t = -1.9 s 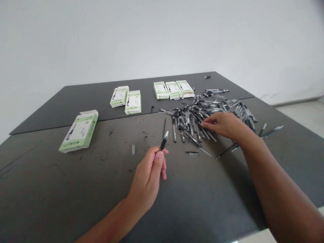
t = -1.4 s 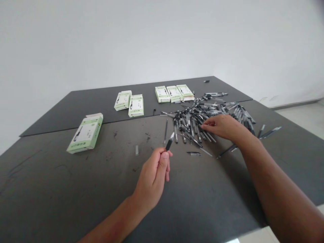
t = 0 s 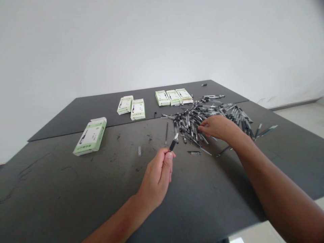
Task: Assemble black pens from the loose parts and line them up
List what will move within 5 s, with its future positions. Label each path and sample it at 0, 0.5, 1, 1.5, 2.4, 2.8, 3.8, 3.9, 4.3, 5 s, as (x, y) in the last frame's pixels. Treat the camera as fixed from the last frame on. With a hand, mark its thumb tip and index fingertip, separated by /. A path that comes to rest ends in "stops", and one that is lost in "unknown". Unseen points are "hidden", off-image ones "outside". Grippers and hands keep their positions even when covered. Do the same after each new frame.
black gel pen: (172, 146) (173, 146) (175, 147) (177, 148) (176, 150) (174, 148) (167, 145) (167, 146) (153, 133) (17, 186)
clear pen cap: hidden hidden hidden (180, 119) (178, 128) (173, 134) (167, 134) (167, 134) (154, 120) (29, 174)
left hand: (171, 152)/(176, 159) (171, 153)/(176, 159) (172, 155)/(177, 160) (174, 157)/(178, 163) (174, 160)/(180, 165) (172, 158)/(179, 164) (166, 152)/(171, 157) (166, 152)/(171, 156) (154, 142)/(160, 141) (30, 184)/(22, 180)
right hand: (201, 127)/(201, 131) (200, 125)/(202, 129) (200, 118)/(203, 120) (181, 120)/(175, 117) (178, 124)/(174, 127) (172, 135)/(169, 134) (169, 145)/(162, 127) (168, 147)/(161, 127) (184, 132)/(188, 101) (178, 134)/(177, 114)

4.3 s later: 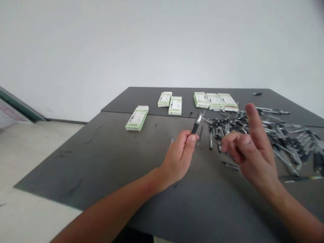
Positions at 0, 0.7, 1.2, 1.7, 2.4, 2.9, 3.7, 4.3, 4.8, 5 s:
black gel pen: (195, 129) (98, 135) (102, 135) (100, 138) stops
clear pen cap: (200, 117) (107, 129) (109, 129) stops
left hand: (195, 136)/(197, 138) (102, 137)/(98, 133) (107, 136)/(102, 133) (130, 120)/(122, 112) (177, 133)/(178, 127) (180, 135)/(181, 131) (186, 140)/(186, 138) (189, 144)/(188, 146) stops
right hand: (232, 137)/(243, 107) (218, 138)/(220, 118) (227, 130)/(229, 114) (242, 124)/(243, 123) (227, 138)/(230, 139) (233, 132)/(237, 134) (228, 126)/(231, 130) (226, 126)/(227, 128) (228, 128)/(228, 129) (226, 127)/(229, 130)

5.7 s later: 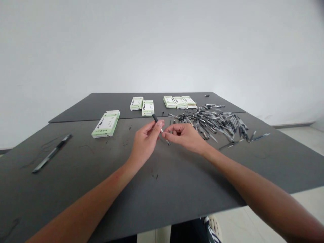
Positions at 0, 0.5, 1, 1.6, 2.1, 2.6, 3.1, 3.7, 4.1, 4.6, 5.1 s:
pen barrel with black grip: (161, 130) (158, 129) (158, 130) (168, 134) (174, 147) (176, 148) (177, 142) (173, 139) (143, 115) (138, 112) (146, 120)
thin ink refill: (205, 145) (205, 145) (206, 144) (209, 133) (206, 110) (205, 110) (180, 129) (175, 127) (140, 98) (137, 96) hidden
left hand: (163, 123)/(165, 125) (161, 122)/(163, 128) (163, 123)/(163, 128) (174, 133)/(173, 136) (184, 147)/(185, 147) (184, 149)/(185, 147) (182, 144)/(182, 145) (177, 140)/(177, 141) (148, 115)/(149, 114) (142, 112)/(143, 112) (149, 118)/(148, 118)
right hand: (162, 137)/(163, 138) (190, 129)/(193, 129) (198, 141)/(201, 140) (196, 128)/(199, 130) (204, 110)/(203, 116) (203, 114)/(201, 120) (199, 116)/(187, 117) (197, 140)/(196, 139) (179, 137)/(176, 133) (196, 114)/(195, 109) (221, 103)/(224, 106)

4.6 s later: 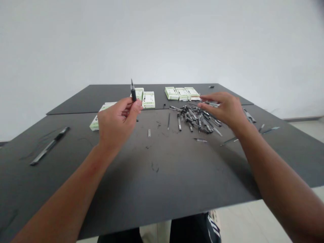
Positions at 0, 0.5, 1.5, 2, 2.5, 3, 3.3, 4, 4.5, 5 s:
pen barrel with black grip: (135, 101) (143, 111) (151, 120) (154, 121) (155, 123) (157, 123) (157, 122) (157, 123) (167, 131) (169, 134)
silver pen tip cone: hidden hidden hidden hidden hidden hidden hidden hidden (188, 102) (179, 113)
left hand: (139, 101)/(140, 101) (147, 109)/(146, 109) (155, 122)/(153, 122) (157, 124)/(155, 124) (159, 125)/(158, 126) (160, 124)/(158, 125) (160, 125)/(158, 125) (160, 125)/(158, 126) (170, 134)/(170, 134) (173, 136)/(171, 139)
right hand: (199, 105)/(199, 100) (227, 93)/(230, 97) (201, 113)/(199, 115) (202, 115)/(199, 115) (202, 116)/(197, 115) (197, 115)/(195, 114) (197, 115)/(195, 114) (199, 114)/(199, 116) (186, 102)/(188, 119) (179, 113)/(177, 115)

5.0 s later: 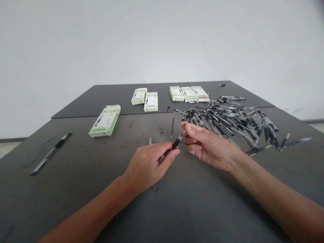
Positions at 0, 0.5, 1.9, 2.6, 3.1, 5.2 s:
pen barrel with black grip: (172, 148) (174, 149) (176, 150) (180, 156) (180, 157) (168, 142)
silver pen tip cone: (184, 126) (185, 126) (180, 133) (181, 134) (182, 135) (167, 120)
left hand: (176, 152)/(175, 153) (177, 153)/(177, 158) (179, 153)/(182, 162) (183, 158)/(187, 167) (183, 157)/(188, 168) (172, 140)/(177, 147)
right hand: (184, 127)/(182, 127) (186, 124)/(181, 125) (182, 138)/(172, 130) (177, 144)/(175, 139) (179, 141)/(171, 139) (269, 226)/(256, 206)

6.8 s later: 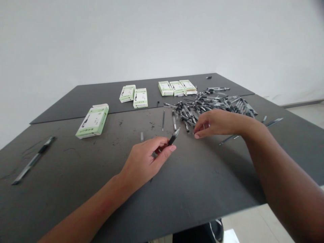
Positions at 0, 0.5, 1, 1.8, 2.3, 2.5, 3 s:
pen barrel with black grip: (169, 144) (167, 140) (165, 139) (169, 141) (168, 141) (168, 140) (149, 123)
clear pen cap: (196, 134) (190, 130) (189, 125) (177, 135) (172, 136) (170, 136) (152, 116)
left hand: (172, 147)/(170, 146) (168, 143)/(171, 142) (164, 142)/(169, 140) (167, 144)/(170, 140) (166, 144)/(167, 143) (166, 144)/(166, 145) (148, 128)/(151, 126)
right hand: (196, 137)/(195, 135) (190, 143)/(184, 137) (190, 135)/(184, 129) (184, 141)/(177, 139) (181, 142)/(176, 139) (181, 141)/(175, 138) unknown

